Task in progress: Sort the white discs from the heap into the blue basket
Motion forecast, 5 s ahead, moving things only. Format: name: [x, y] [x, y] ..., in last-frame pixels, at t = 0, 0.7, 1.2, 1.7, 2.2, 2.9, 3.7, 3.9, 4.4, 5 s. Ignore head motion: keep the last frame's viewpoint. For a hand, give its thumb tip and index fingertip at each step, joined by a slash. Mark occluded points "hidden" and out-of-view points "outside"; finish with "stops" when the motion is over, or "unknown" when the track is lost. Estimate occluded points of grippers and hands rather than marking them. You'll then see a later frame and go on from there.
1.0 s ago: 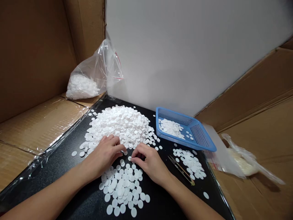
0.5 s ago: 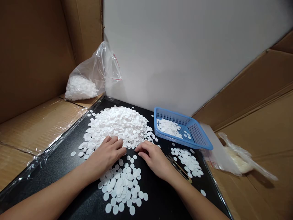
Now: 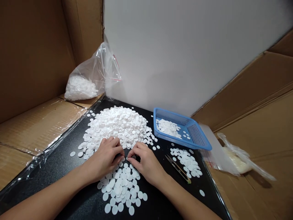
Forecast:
left hand: [122, 155]/[122, 159] [116, 154]/[124, 161] [122, 156]/[121, 162] [112, 142]/[114, 146] [116, 151]/[115, 156] [117, 153]/[117, 159] [121, 155]/[124, 159] [127, 160]/[129, 164] [129, 157]/[126, 167] [126, 153]/[121, 163]
right hand: [129, 158]/[128, 160] [135, 156]/[127, 158] [133, 153]/[128, 154] [132, 155]/[123, 157] [123, 154]/[121, 156] [131, 158]/[130, 162] [133, 160]/[135, 162] [132, 160]/[134, 163] [135, 156]/[134, 166] [142, 165]/[133, 171]

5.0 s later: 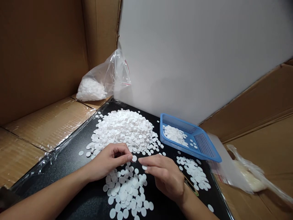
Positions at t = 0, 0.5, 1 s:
right hand: [151, 169]/[142, 174] [132, 166]/[136, 170] [133, 161]/[137, 169]

